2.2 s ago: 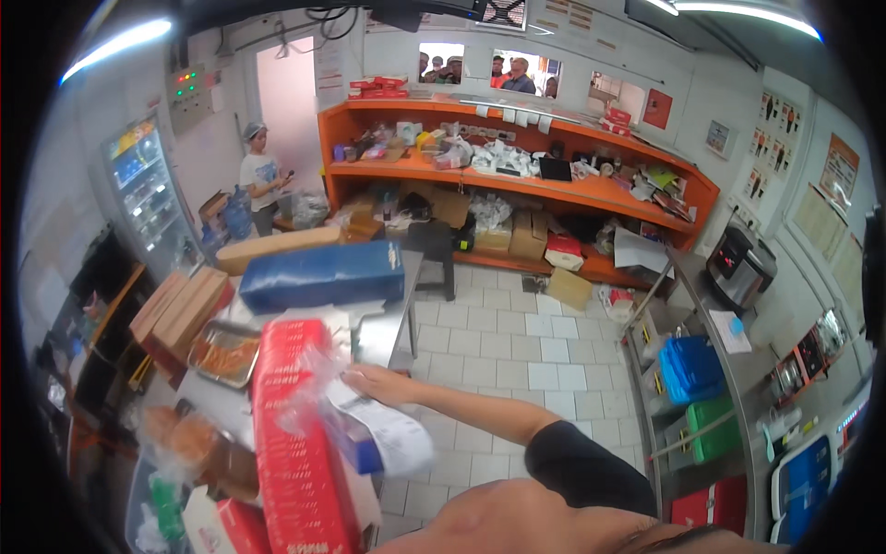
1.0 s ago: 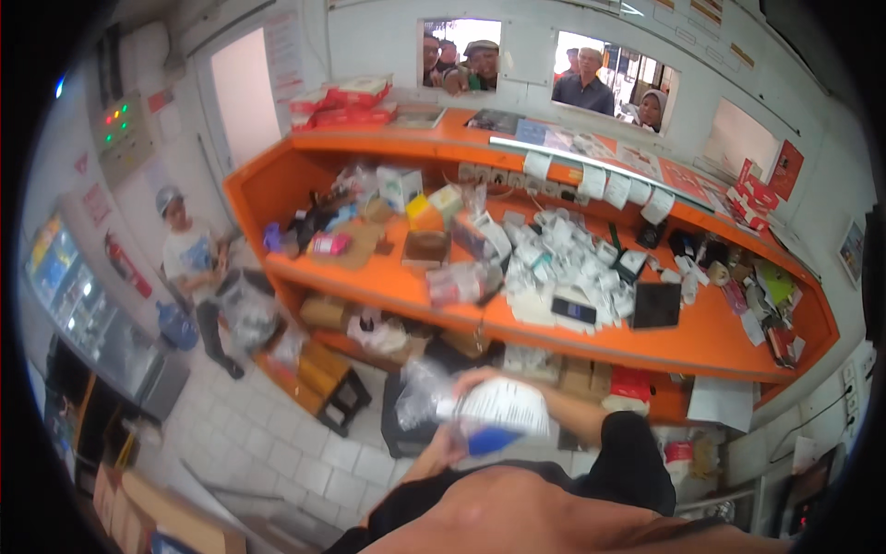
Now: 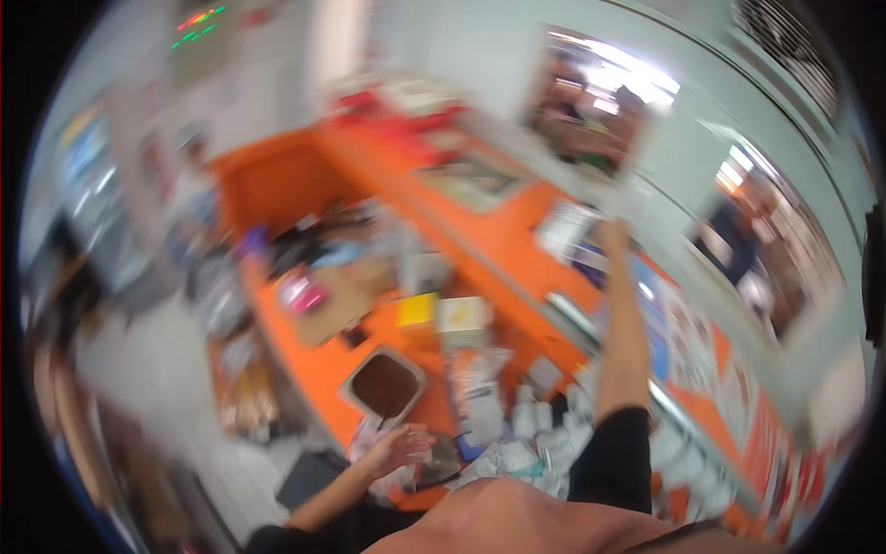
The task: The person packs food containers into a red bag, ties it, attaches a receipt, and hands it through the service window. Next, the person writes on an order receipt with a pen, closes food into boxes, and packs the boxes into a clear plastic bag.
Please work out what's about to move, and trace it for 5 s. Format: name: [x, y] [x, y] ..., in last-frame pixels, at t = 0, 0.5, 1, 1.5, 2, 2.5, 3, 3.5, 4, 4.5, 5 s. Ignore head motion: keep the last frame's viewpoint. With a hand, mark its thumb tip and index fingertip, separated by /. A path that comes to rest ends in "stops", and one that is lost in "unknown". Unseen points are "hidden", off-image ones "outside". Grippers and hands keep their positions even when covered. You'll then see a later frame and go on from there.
left hand: [392, 431]/[410, 432] outside unknown
right hand: [576, 226]/[579, 228] [396, 272]/[396, 258] unknown

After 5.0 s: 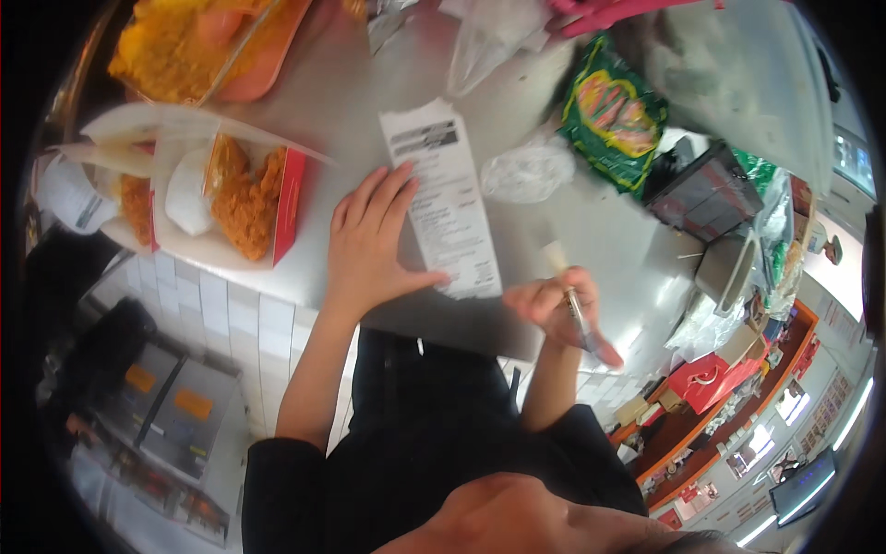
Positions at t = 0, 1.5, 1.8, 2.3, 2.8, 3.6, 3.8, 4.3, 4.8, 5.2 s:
white paper order receipt: [442, 199] [432, 192] [435, 182] [465, 142] [476, 181] [476, 181] [476, 181] [476, 181] [512, 202] [508, 205]
cream and black pen: [574, 302] [504, 294] [488, 299] hidden hidden [449, 249] [442, 226] [500, 221] [556, 283] [599, 230]
red and cream chicken box: [127, 208] [127, 208] [127, 208] [127, 208] [127, 208] [129, 187] [141, 183] [196, 166] [203, 164] [203, 164]
left hand: [435, 274]/[414, 186] [438, 281]/[417, 186] [435, 271]/[414, 183] [399, 259]/[377, 208] [215, 222]/[207, 203] [166, 222]/[153, 221] [190, 232]/[175, 227] [272, 254]/[265, 248] [466, 272]/[487, 247] [473, 281]/[499, 257]
right hand: [573, 332]/[563, 240] [471, 277]/[478, 271] [460, 270]/[466, 265] [495, 218]/[482, 182] [662, 241]/[661, 230] [429, 245]/[440, 224] [419, 225]/[444, 203] [485, 238]/[484, 210] [538, 265]/[540, 255] [606, 201]/[554, 179]

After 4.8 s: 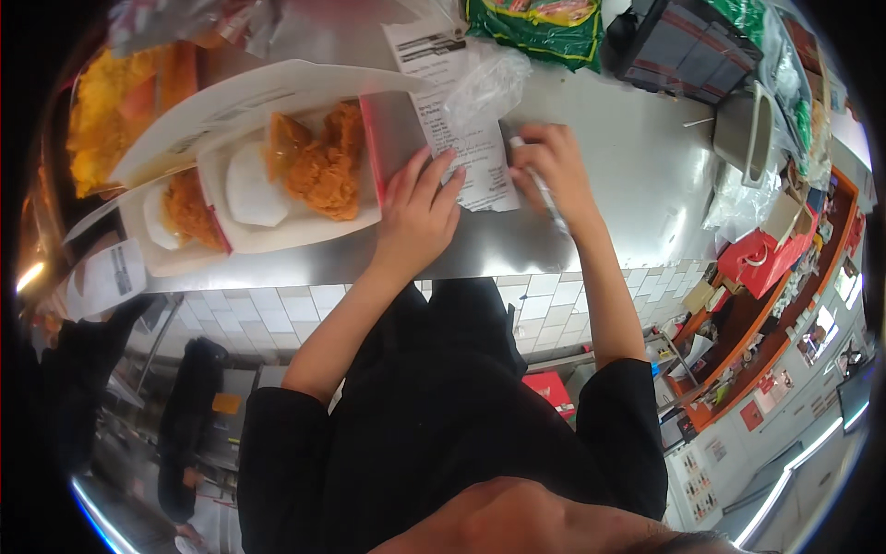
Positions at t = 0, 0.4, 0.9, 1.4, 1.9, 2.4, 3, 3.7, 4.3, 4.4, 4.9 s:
white paper order receipt: [460, 122] [456, 126] [458, 132] [460, 137] [488, 133] [510, 127] stops
cream and black pen: [540, 187] [535, 116] [502, 175] [542, 202] [541, 165] [566, 175] stops
red and cream chicken box: [293, 173] [293, 173] [293, 173] [293, 173] [293, 173] [325, 202] [471, 277] [445, 273] [442, 234] [464, 232] [629, 191]
left hand: [449, 203]/[459, 172] [458, 209]/[474, 178] [464, 193]/[457, 173] [462, 192]/[439, 159] [481, 200]/[472, 168] [272, 273]/[248, 246] [271, 303]/[264, 261] [347, 263]/[359, 240] [401, 271]/[411, 246] [411, 271]/[431, 249] [520, 277]/[538, 265]
right hand: [516, 174]/[513, 164] [534, 87]/[478, 85] [478, 152]/[492, 152] [507, 184]/[520, 182] [553, 151]/[544, 129] [416, 225]/[423, 192] [570, 310]/[591, 244] [519, 273]/[556, 222] [484, 267]/[464, 255] [499, 264]/[480, 250] [641, 234]/[638, 212]

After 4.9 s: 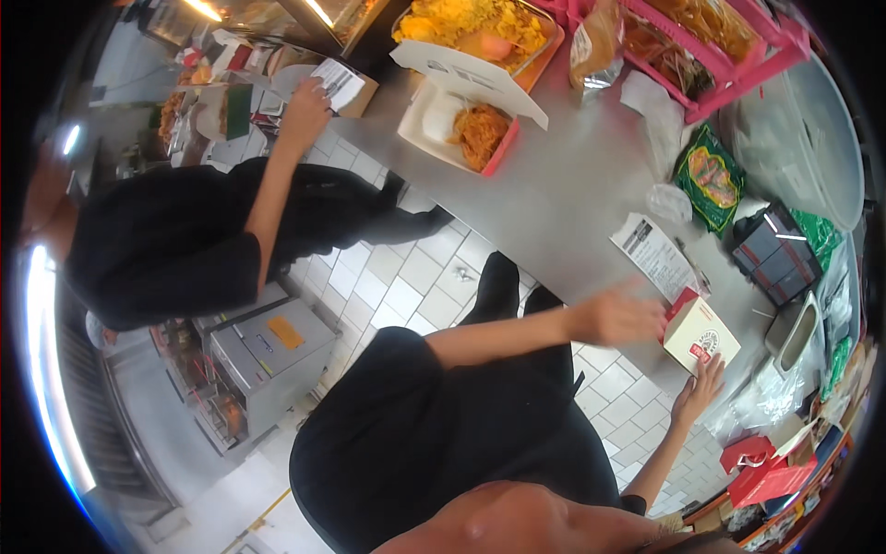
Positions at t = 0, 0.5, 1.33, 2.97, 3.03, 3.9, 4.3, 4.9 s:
red and cream chicken box: [461, 129] [479, 135] [610, 285] [628, 265] [629, 266] [628, 248] [640, 263] [640, 263]
left hand: [630, 321]/[645, 318] [438, 112]/[433, 109] [572, 266]/[590, 239] [576, 263]/[608, 259] [576, 268]/[610, 262] [582, 242]/[605, 242] [701, 452]/[702, 451] [695, 450]/[695, 446]
right hand: [691, 375]/[698, 355] [529, 138]/[538, 141] [633, 310]/[640, 297] [610, 303]/[603, 289] [609, 304]/[603, 290] [639, 374]/[645, 360] [731, 459]/[734, 454] [665, 435]/[665, 430]

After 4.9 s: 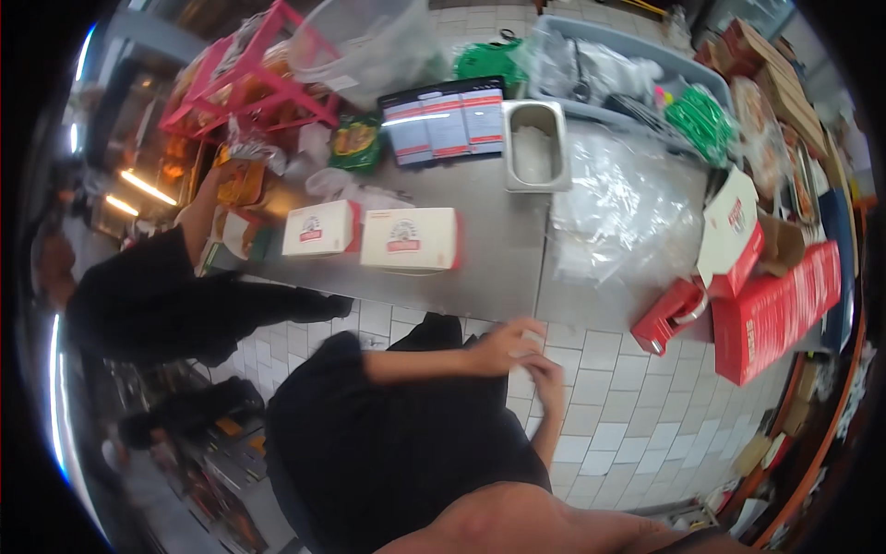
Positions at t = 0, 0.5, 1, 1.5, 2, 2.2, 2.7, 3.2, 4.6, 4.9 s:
red and cream chicken box: [411, 238] [412, 249] [439, 241] [441, 240] [449, 237] stops
red and cream chicken box: [321, 229] [321, 229] [321, 229] [321, 229] [321, 229] [321, 229] [321, 229] [326, 240] [371, 251] [490, 241]
left hand: [534, 350]/[534, 347] [398, 280]/[400, 274] [422, 270]/[433, 250] [425, 247]/[438, 235] [624, 354]/[642, 344] [618, 349]/[623, 347] [324, 257]/[321, 252] [314, 273]/[312, 262] [351, 262]/[368, 247] [463, 275]/[466, 248]
right hand: [524, 364]/[519, 358] [433, 313]/[428, 307] [429, 289]/[438, 279] [492, 324]/[515, 320] [634, 369]/[634, 364] [587, 389]/[587, 385] [349, 302]/[347, 296] [352, 300]/[353, 296] [415, 284]/[441, 293] [634, 257]/[639, 265]

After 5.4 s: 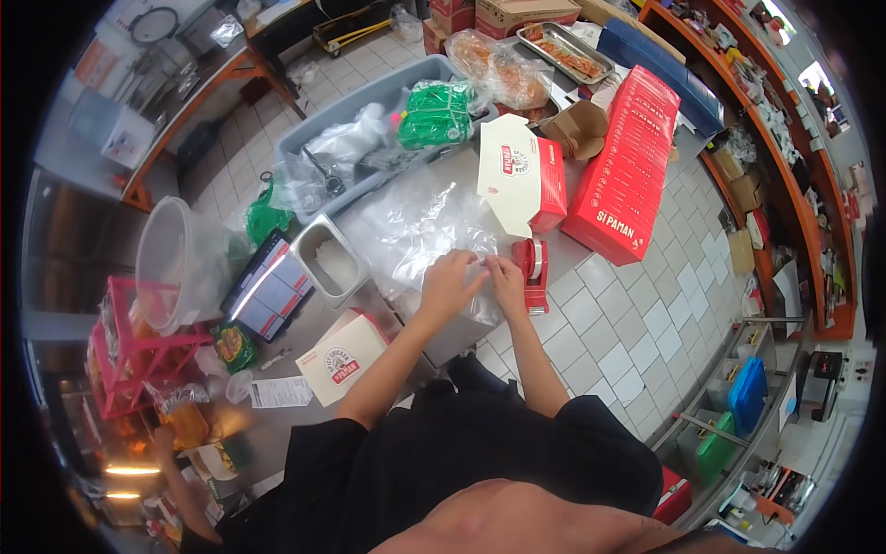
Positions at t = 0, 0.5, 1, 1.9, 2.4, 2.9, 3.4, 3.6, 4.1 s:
red and cream chicken box: [343, 357] [343, 357] [343, 357] [343, 357] [343, 357] [343, 357] [343, 357] [298, 350] [305, 325]
clear plastic bag: [436, 242] [443, 261] [448, 260] [419, 358] [404, 422] [399, 383] [374, 382] [382, 405] [375, 397]
left hand: [479, 275]/[469, 262] [433, 287]/[429, 279] [466, 284]/[455, 272] [405, 375]/[395, 365] [354, 438]/[338, 425] [379, 407]/[371, 381] [365, 402]/[344, 371] [363, 395]/[354, 384] [357, 398]/[338, 379]
right hand: [489, 258]/[487, 267] [484, 271]/[480, 275] [474, 276]/[476, 264] [489, 347]/[476, 333] [483, 418]/[456, 364] [433, 369]/[415, 325] [400, 385]/[398, 382] [310, 391]/[277, 375] [307, 396]/[278, 340]

